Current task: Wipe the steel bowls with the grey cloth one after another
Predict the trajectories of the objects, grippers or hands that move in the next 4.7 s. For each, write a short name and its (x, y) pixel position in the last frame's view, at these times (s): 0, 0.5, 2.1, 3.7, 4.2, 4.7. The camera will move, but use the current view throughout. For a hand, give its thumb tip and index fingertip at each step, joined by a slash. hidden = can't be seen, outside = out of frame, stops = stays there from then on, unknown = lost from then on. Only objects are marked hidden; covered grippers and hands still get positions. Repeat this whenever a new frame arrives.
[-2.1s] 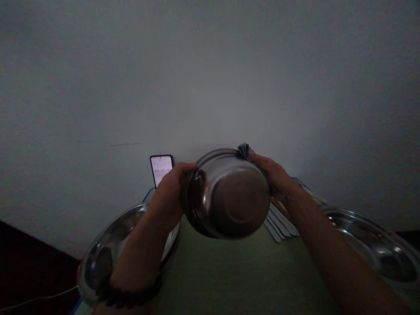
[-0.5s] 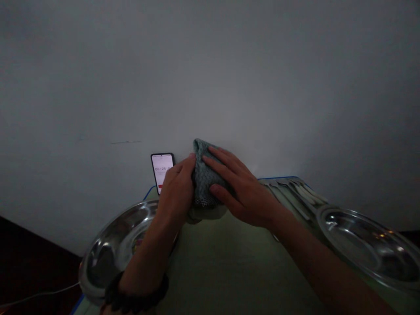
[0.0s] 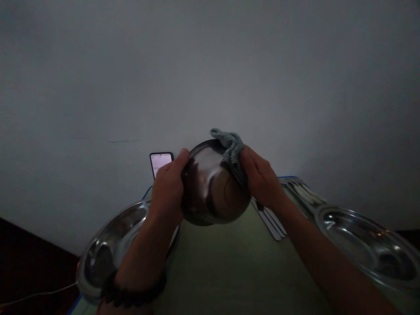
small steel bowl: (214, 184) hidden (202, 178) (224, 193) (222, 213) (221, 185)
grey cloth: (231, 151) (223, 157) (214, 168) (228, 166) (226, 181) (255, 149)
right hand: (240, 153)/(223, 142) (227, 167)/(222, 141) (212, 183)/(204, 157) (230, 160)/(217, 152) (227, 169)/(223, 176) (247, 150)/(238, 161)

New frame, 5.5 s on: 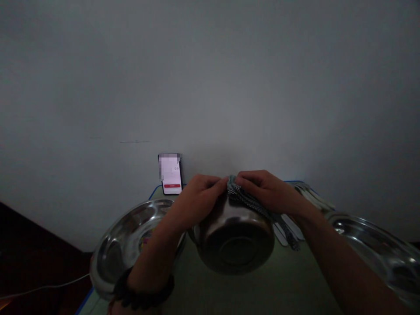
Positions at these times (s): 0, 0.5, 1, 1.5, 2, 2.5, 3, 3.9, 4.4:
small steel bowl: (232, 229) (231, 231) (230, 238) (222, 171) (234, 205) (234, 184) (227, 184) (235, 172) (235, 211)
grey cloth: (246, 197) (248, 197) (251, 201) (266, 170) (256, 174) (271, 163) (264, 169) (280, 152) (253, 178)
left hand: (231, 176)/(232, 202) (234, 181)/(232, 205) (233, 181)/(229, 206) (185, 151)/(192, 162) (215, 164)/(214, 179) (199, 161)/(205, 170) (195, 157)/(199, 166) (190, 156)/(198, 164) (213, 164)/(214, 182)
right hand: (232, 183)/(240, 197) (236, 189)/(235, 200) (232, 189)/(230, 199) (260, 146)/(251, 164) (247, 159)/(242, 176) (260, 148)/(249, 161) (256, 149)/(243, 164) (269, 141)/(257, 155) (246, 161)/(237, 172)

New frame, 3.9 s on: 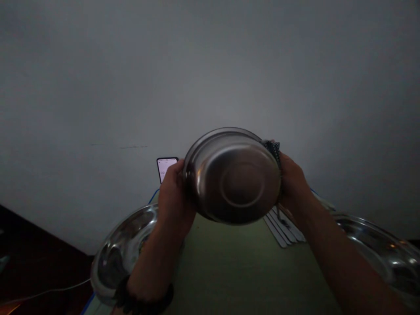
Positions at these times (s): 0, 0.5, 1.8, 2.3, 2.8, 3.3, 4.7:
small steel bowl: (232, 176) (232, 214) (228, 173) (233, 222) (221, 178) (233, 203) (224, 224)
grey cloth: (275, 156) (249, 181) (268, 176) (248, 180) (258, 177) hidden (249, 188)
left hand: (187, 161)/(195, 169) (210, 168)/(211, 186) (184, 166)/(191, 169) (220, 173)/(218, 198) (184, 170)/(188, 169) (203, 169)/(210, 178) (214, 175)/(211, 193)
right hand: (264, 145)/(253, 159) (242, 165)/(234, 175) (257, 152)/(246, 157) (243, 168)/(239, 181) (251, 157)/(243, 161) unknown

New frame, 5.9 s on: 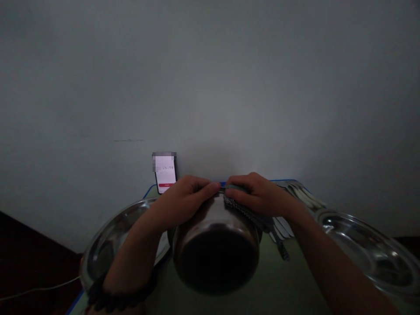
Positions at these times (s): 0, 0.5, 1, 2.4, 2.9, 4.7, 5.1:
small steel bowl: (216, 242) (214, 227) (218, 190) (223, 227) (221, 226) (224, 187) (225, 229)
grey cloth: (248, 209) (249, 195) (259, 179) (248, 198) (245, 197) (263, 172) (249, 201)
left hand: (224, 186)/(218, 207) (209, 174)/(205, 193) (185, 157)/(189, 169) (220, 181)/(210, 199) (222, 184)/(211, 201) (189, 160)/(193, 169) (222, 184)/(211, 202)
right hand: (224, 194)/(226, 200) (231, 179)/(238, 189) (248, 154)/(250, 169) (230, 180)/(237, 191) (227, 182)/(233, 194) (253, 152)/(255, 166) (227, 184)/(234, 196)

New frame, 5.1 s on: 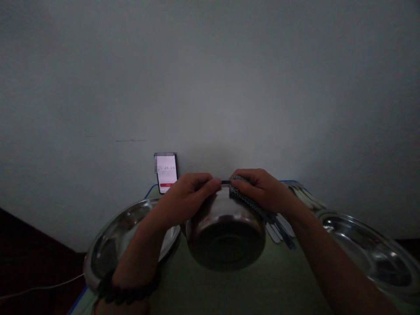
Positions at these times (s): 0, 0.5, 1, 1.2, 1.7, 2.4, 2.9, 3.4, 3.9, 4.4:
small steel bowl: (226, 227) (223, 199) (233, 200) (226, 221) (223, 183) (214, 184) (223, 200) (206, 167) (210, 155) (225, 186)
grey cloth: (249, 199) (257, 179) (266, 179) (253, 193) (257, 175) (224, 167) (226, 176) (230, 160) (228, 161) (231, 163)
left hand: (223, 183)/(213, 201) (201, 160)/(202, 174) (206, 165)/(208, 175) (221, 174)/(216, 193) (188, 157)/(194, 166) (198, 159)/(205, 165) (206, 160)/(209, 171) (174, 163)/(180, 156) (185, 152)/(207, 143) (203, 154)/(213, 185)
right hand: (228, 183)/(235, 195) (242, 159)/(244, 175) (248, 156)/(248, 170) (233, 175)/(241, 186) (251, 148)/(242, 159) (216, 186)/(205, 159) (228, 173)/(217, 160) (235, 166)/(234, 138) (217, 181)/(213, 148) (240, 159)/(225, 147)

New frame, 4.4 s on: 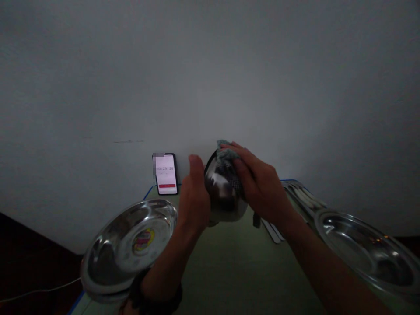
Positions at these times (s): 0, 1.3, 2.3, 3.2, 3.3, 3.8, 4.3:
small steel bowl: (223, 188) (230, 193) (201, 153) (230, 202) (230, 189) (238, 207) (225, 175)
grey cloth: (230, 164) (253, 158) (234, 164) (232, 180) (245, 163) (253, 171) (269, 175)
left hand: (200, 155)/(212, 186) (196, 163)/(203, 170) (181, 163)/(192, 141) (222, 160)/(225, 198) (220, 161)/(218, 197) (231, 177)/(219, 209) (182, 150)/(193, 168)
right hand: (238, 160)/(224, 147) (249, 154)/(240, 159) (217, 181)/(246, 147) (233, 162)/(222, 152) (249, 150)/(236, 150) (246, 169)/(239, 172) (259, 142)/(244, 156)

